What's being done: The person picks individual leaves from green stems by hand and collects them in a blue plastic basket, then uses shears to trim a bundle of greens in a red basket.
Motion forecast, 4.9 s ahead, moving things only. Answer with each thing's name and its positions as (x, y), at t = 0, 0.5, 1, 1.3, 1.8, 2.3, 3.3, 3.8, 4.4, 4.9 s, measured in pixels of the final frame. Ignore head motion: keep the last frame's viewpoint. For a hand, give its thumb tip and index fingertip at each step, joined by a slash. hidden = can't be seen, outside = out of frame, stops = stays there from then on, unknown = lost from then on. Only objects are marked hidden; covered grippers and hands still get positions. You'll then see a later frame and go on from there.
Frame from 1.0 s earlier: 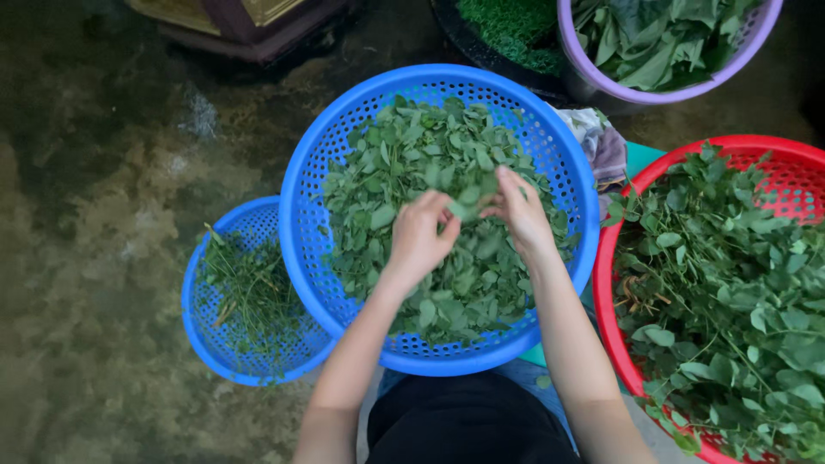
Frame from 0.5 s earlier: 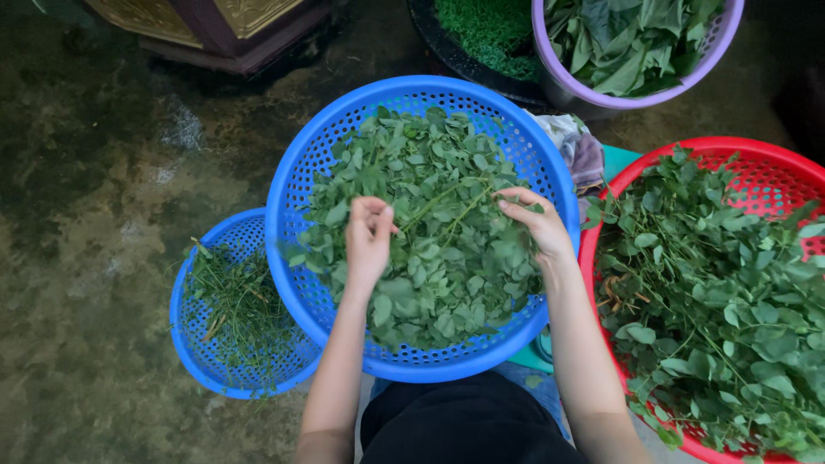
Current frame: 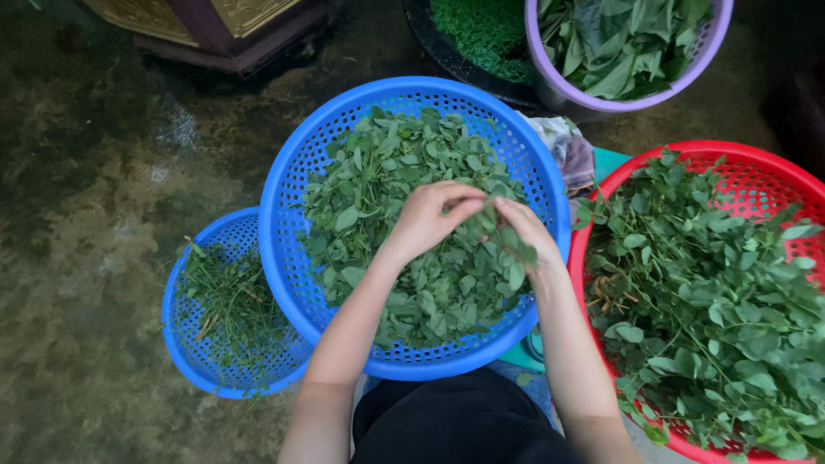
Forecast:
leafy green stem: (496, 232) (478, 263) (433, 244) (393, 225) (360, 191) (305, 171) (462, 222) (446, 237) (464, 249) (444, 226)
left hand: (481, 205)/(484, 195) (460, 241)/(460, 232) (414, 194)/(414, 184) (333, 172)/(328, 160) (311, 96)/(304, 86) (141, 99)/(130, 100) (469, 163)/(465, 155) (424, 144)/(433, 139) (436, 169)/(446, 167) (375, 141)/(384, 137)
right hand: (496, 207)/(483, 211) (482, 234)/(477, 227) (417, 190)/(416, 183) (400, 182)/(398, 185) (406, 188)/(399, 174) (422, 177)/(421, 169) (473, 178)/(470, 160) (519, 212)/(506, 214) (455, 199)/(456, 200) (517, 234)/(518, 244)

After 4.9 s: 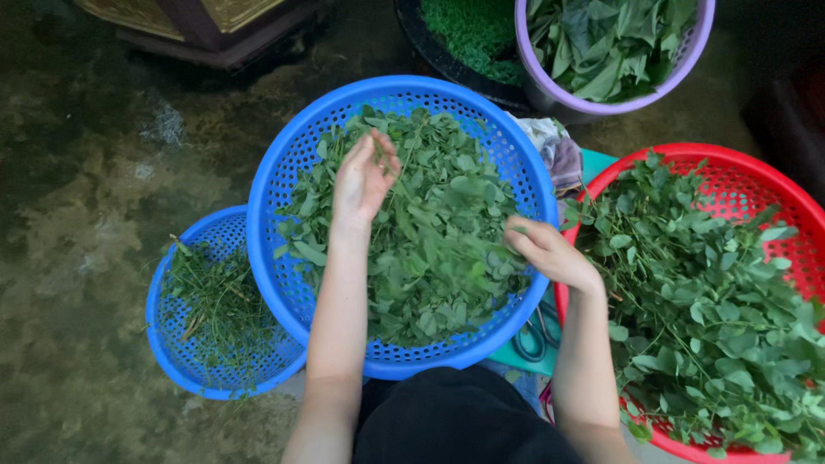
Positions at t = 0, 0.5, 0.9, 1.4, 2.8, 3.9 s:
leafy green stem: (438, 226) (465, 230) (465, 239) (435, 253) (435, 228) (428, 211)
left hand: (370, 137)/(379, 134) (456, 189)/(457, 170) (459, 188)/(477, 190) (442, 167)/(468, 155) (379, 169)/(385, 163) (403, 151)/(402, 147)
right hand: (511, 235)/(511, 244) (485, 183)/(477, 172) (478, 200)/(481, 184) (452, 244)/(448, 232) (466, 249)/(455, 229) (479, 222)/(466, 212)

